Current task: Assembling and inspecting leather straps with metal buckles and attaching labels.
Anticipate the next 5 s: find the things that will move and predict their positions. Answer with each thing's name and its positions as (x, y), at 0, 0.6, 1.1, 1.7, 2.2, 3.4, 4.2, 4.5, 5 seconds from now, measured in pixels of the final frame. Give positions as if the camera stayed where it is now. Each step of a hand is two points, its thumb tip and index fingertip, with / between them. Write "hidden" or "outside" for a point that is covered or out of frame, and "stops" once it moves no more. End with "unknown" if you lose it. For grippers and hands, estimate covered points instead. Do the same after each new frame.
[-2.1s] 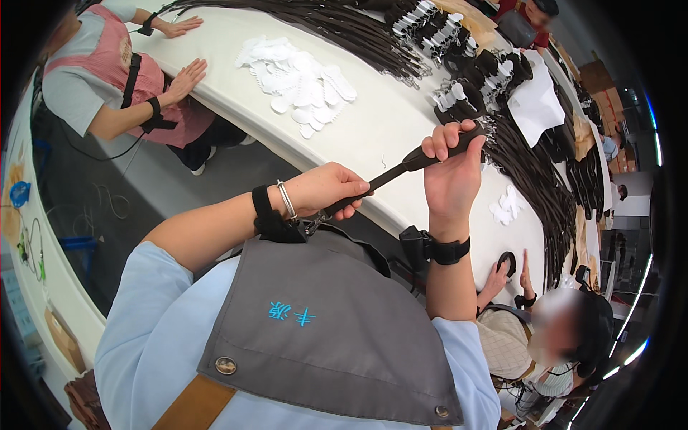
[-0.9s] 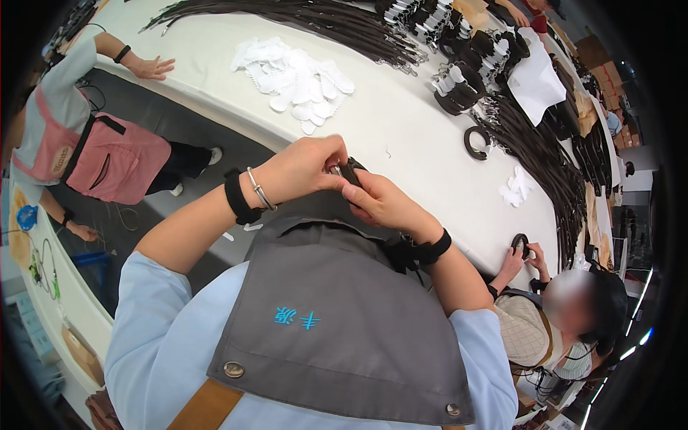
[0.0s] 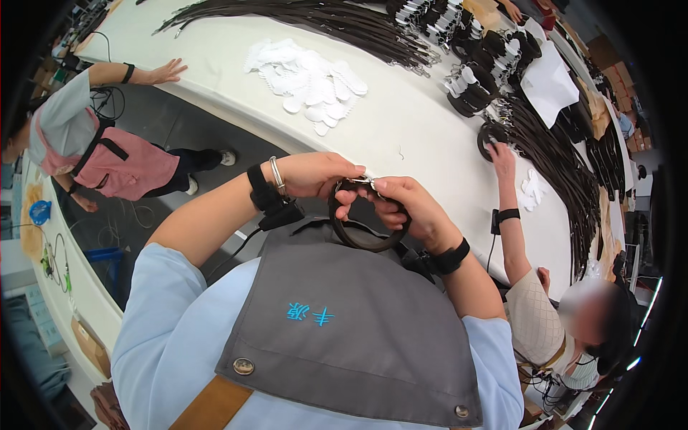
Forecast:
dark leather strap with metal clasps: (370, 215) (359, 215) (360, 216) (363, 219) (360, 221) (371, 226) (370, 231) (371, 228) (374, 221)
left hand: (365, 167)/(360, 199) (360, 174)/(357, 202) (358, 184)/(359, 208) (357, 189)/(362, 209) (356, 190)/(364, 206) (365, 191)/(376, 210) (367, 205)/(367, 227) (383, 207)/(361, 225) (382, 189)/(376, 211)
right hand: (376, 180)/(373, 201) (379, 183)/(369, 205) (384, 188)/(373, 211) (382, 189)/(382, 220) (393, 203)/(381, 221) (397, 206)/(388, 225) (388, 214)/(385, 233) (383, 221)/(382, 230) (397, 219)/(380, 209)

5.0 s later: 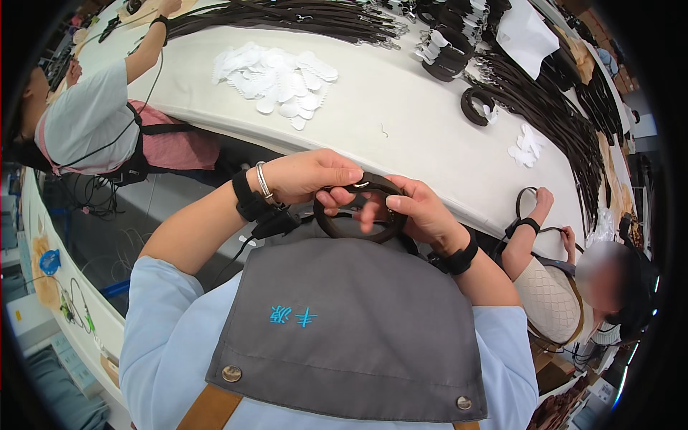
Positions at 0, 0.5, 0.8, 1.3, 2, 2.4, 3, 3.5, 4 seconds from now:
dark leather strap with metal clasps: (360, 207) (357, 201) (362, 210) (361, 207) (373, 162) (377, 157) (391, 143) (397, 143) (400, 138)
left hand: (361, 172)/(361, 197) (356, 163)/(367, 182) (366, 182)/(367, 200) (369, 178)/(368, 180) (382, 194)/(365, 198) (375, 194)/(376, 188) (369, 163)/(382, 147) (380, 161)/(390, 149) (384, 163)/(392, 149)
right hand: (383, 202)/(365, 194) (380, 187)/(373, 172) (391, 191)/(377, 203) (382, 189)/(367, 195) (401, 137)/(386, 150) (409, 133)/(392, 145) (386, 166)/(387, 154) (401, 168)/(395, 151) (399, 165)/(396, 152)

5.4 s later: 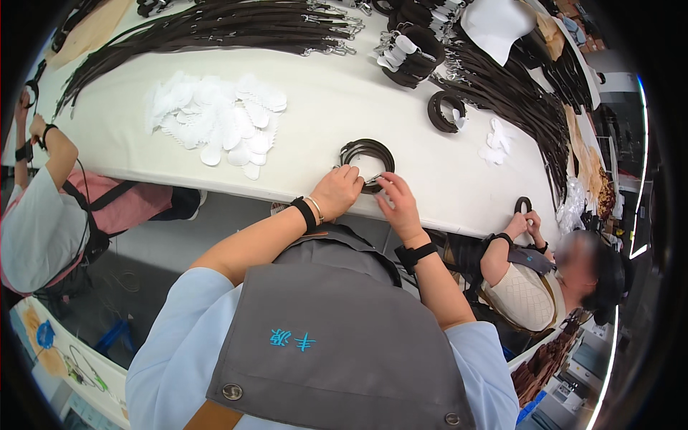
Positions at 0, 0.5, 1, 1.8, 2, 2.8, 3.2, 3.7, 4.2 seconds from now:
dark leather strap with metal clasps: (367, 166) (349, 156) (343, 152) (344, 163) (336, 163) (341, 132) (350, 138) (346, 141) (349, 144)
white paper label: hidden hidden hidden (258, 94) (257, 97) (389, 171) (351, 169) (347, 179) (352, 159)
left hand: (354, 191)/(356, 183) (337, 182)/(339, 175) (338, 176)/(339, 170) (334, 170)/(334, 163) (326, 170)/(331, 163) (334, 155)/(333, 147) (343, 160)/(343, 139) (341, 167)/(340, 156) (336, 169)/(337, 161)
right hand: (379, 196)/(383, 177) (359, 180)/(353, 170) (341, 149)/(345, 149) (283, 108)/(281, 107) (279, 101)/(283, 101) (391, 180)/(385, 168) (354, 170)/(349, 156) (351, 180)/(349, 178) (349, 173)/(352, 168)

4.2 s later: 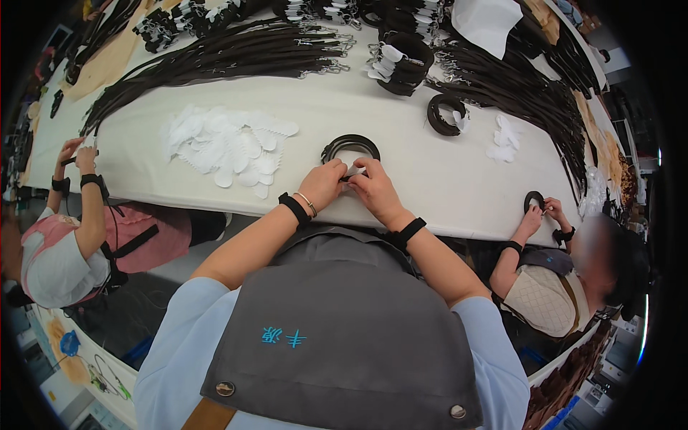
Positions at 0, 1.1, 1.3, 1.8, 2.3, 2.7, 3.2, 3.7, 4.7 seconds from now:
left hand: (341, 184)/(341, 176) (342, 169)/(340, 170) (343, 177)/(341, 174) (340, 184)/(337, 173) (332, 183)/(338, 158) (329, 181)/(330, 164) (337, 184)/(337, 180) (336, 182)/(343, 174) (331, 172)/(344, 160)
right hand: (353, 186)/(355, 181) (349, 172)/(357, 179) (347, 173)/(355, 177) (348, 172)/(350, 174) (344, 181)/(341, 173) (357, 190)/(354, 178) (360, 190)/(356, 178) (365, 190)/(360, 178) (371, 190)/(366, 176)

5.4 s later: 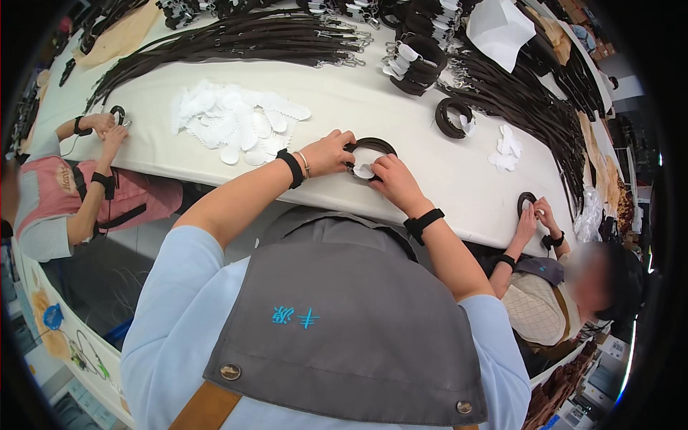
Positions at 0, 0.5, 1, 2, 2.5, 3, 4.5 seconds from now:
left hand: (343, 169)/(351, 163) (342, 170)/(351, 166) (339, 165)/(353, 160) (347, 173)/(355, 165) (353, 170)/(355, 166) (364, 168)/(363, 160) (368, 128)/(360, 132)
right hand: (373, 185)/(372, 171) (373, 186)/(373, 172) (376, 184)/(374, 170) (374, 174)/(372, 165) (366, 161)/(368, 163) (368, 165)/(369, 165) (367, 173)/(372, 169)

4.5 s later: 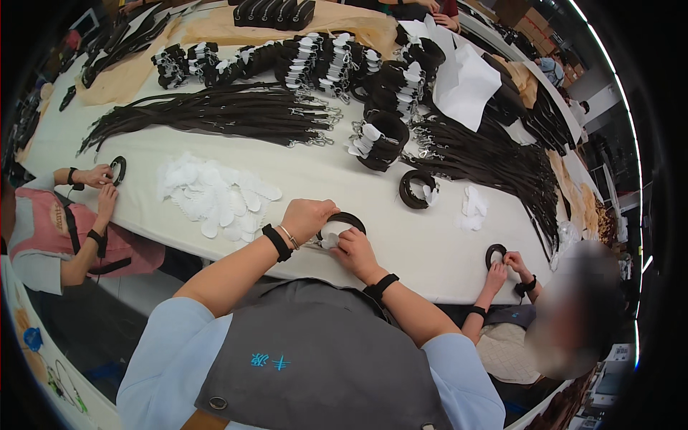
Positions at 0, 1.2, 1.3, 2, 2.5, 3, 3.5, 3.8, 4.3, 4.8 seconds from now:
dark leather strap with metal clasps: (342, 231) (390, 126) stops
white paper label: (330, 240) (389, 125) stops
dark leather strap with metal clasps: hidden (232, 131) (235, 130) (342, 106) (303, 110) (215, 178) (221, 250) (229, 250) (288, 195) (335, 213)
left hand: (333, 208)/(327, 211) (225, 138)/(226, 134) (226, 138)/(227, 134) (319, 101)/(329, 84) (288, 116)/(303, 87) (137, 288)/(132, 234) (123, 339)/(124, 333) (139, 334)/(138, 324) (195, 262)/(201, 272) (278, 243)/(271, 250)
right hand: (335, 248)/(340, 244) (414, 184)/(414, 176) (416, 188)/(416, 180) (288, 126)/(294, 101) (343, 68)/(342, 68) (354, 71)/(354, 62) (362, 142)/(366, 146) (372, 163)/(385, 174) (421, 235)/(411, 228) (393, 252)/(400, 251)

